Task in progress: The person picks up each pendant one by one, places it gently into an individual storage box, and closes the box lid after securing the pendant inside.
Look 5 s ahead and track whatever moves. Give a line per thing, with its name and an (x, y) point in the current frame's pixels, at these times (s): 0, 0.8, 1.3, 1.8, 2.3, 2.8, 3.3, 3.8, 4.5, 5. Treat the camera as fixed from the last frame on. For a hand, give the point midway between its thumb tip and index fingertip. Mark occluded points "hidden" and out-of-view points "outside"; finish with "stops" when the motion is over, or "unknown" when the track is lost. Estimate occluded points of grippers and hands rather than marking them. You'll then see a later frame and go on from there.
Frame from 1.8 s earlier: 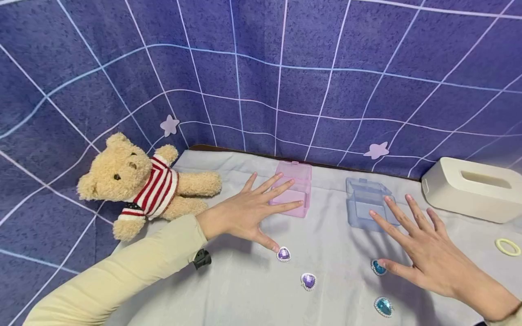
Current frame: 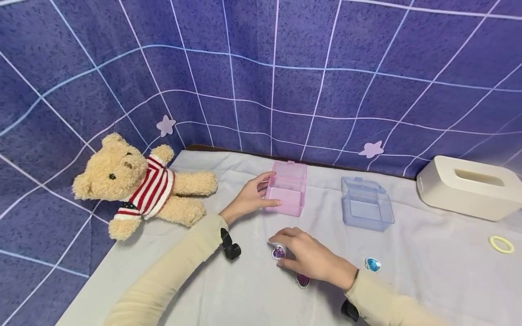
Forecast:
purple heart pendant: (278, 254) (282, 245) (285, 195) (279, 189) (278, 193) (277, 198) stops
purple heart pendant: (303, 280) (303, 280) (303, 280) (303, 280) (303, 280) (303, 280) (303, 280) (304, 278) (303, 280) (299, 233)
right hand: (268, 251) (272, 248) (275, 198) (270, 192) (271, 199) (278, 193) (293, 257) (292, 281) (294, 283) (288, 238)

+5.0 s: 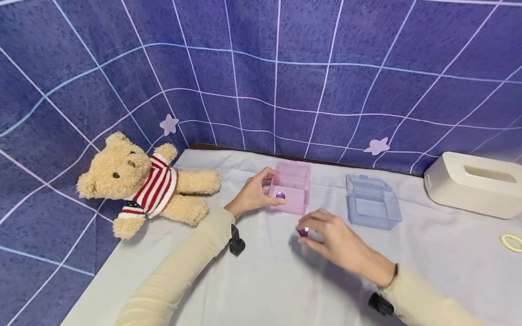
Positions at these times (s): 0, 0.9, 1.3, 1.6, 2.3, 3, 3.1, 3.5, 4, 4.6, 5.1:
purple heart pendant: (303, 232) (291, 188) (292, 194) (292, 197) stops
blue heart pendant: (380, 264) (380, 264) (380, 264) (380, 264) (380, 264) (380, 264) (380, 264) (380, 264) (381, 264) (386, 256) (389, 227)
left hand: (277, 190) (276, 188) (277, 189) (276, 190) (278, 188) (344, 183) (354, 188) (361, 200) stops
right hand: (292, 236) (281, 193) (285, 199) (286, 202) (288, 195) (367, 234) (368, 245) (372, 264) (371, 265) (376, 258) (380, 229)

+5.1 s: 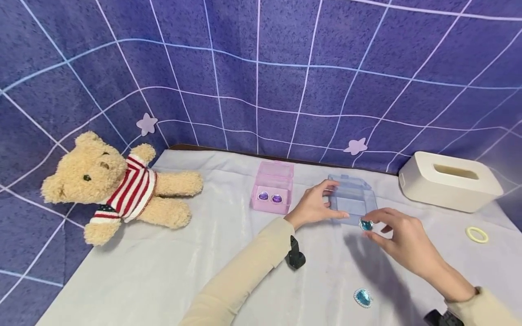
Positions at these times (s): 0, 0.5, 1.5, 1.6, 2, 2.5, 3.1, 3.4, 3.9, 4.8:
blue heart pendant: (366, 225) (354, 202) (341, 203) stops
blue heart pendant: (362, 297) (362, 297) (362, 297) (362, 297) (362, 297) (362, 297) (364, 297) (364, 298) (363, 297) (369, 247)
right hand: (358, 226) (347, 203) (334, 207) (334, 207) (342, 204) (349, 249) (353, 301) (353, 301) (353, 300) (360, 249)

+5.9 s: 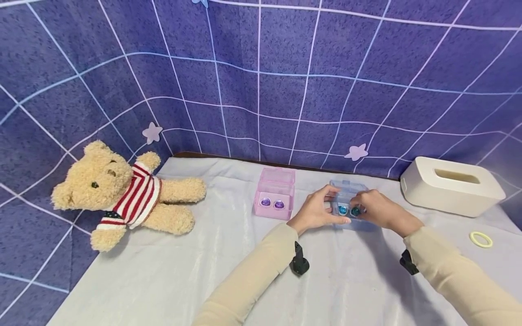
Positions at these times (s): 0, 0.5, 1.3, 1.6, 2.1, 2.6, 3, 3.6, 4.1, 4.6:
left hand: (340, 205) (340, 206) (339, 206) (338, 208) (338, 205) (342, 204) (341, 205) (342, 203) (330, 183) (270, 182)

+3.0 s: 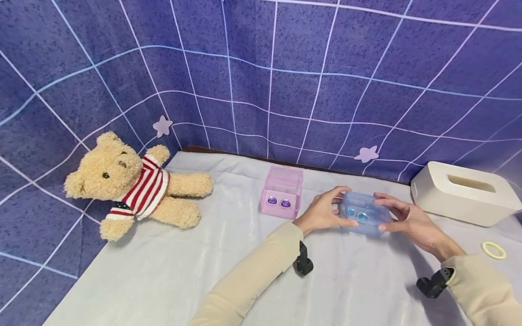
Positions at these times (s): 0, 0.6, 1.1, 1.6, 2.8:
left hand: (349, 208) (350, 205) (339, 184) (279, 180) (266, 193)
right hand: (371, 216) (370, 215) (383, 178) (323, 167) (303, 160)

